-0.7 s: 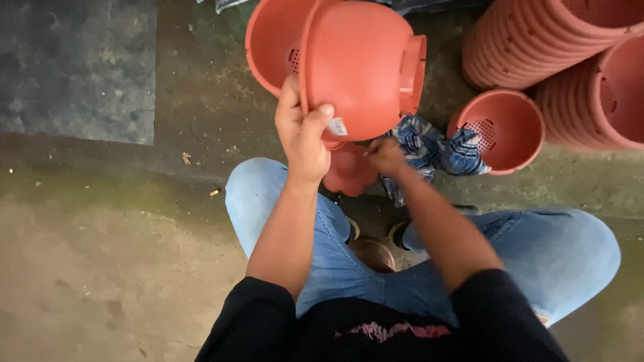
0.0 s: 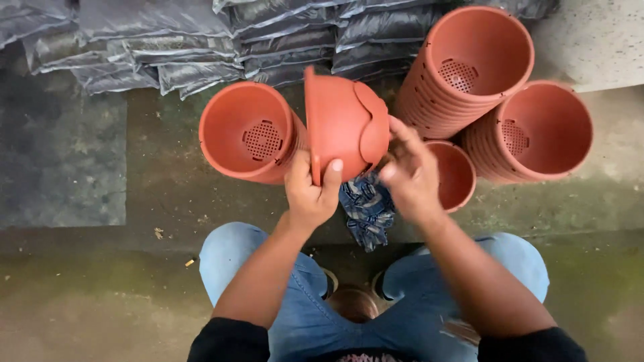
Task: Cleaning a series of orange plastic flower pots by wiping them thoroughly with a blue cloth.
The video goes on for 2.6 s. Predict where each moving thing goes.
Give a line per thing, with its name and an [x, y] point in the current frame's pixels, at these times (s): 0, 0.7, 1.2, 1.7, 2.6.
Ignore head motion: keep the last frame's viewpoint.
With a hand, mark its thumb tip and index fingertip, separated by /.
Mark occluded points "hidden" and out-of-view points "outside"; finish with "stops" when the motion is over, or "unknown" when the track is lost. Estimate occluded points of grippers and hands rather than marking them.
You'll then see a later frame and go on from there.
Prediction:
orange plastic flower pot: [342, 126] [328, 140] [357, 152] [295, 116] [243, 127]
orange scalloped pot saucer: [373, 126] [359, 148] [390, 157] [331, 113] hidden
left hand: [333, 167]/[324, 166] [296, 160]/[303, 174] [352, 200]/[339, 196] [297, 165]/[275, 153] [291, 170]/[275, 149]
right hand: [375, 170]/[389, 115] [355, 199]/[379, 126] [399, 188]/[401, 131] [378, 138]/[376, 117] [457, 112]/[451, 96]

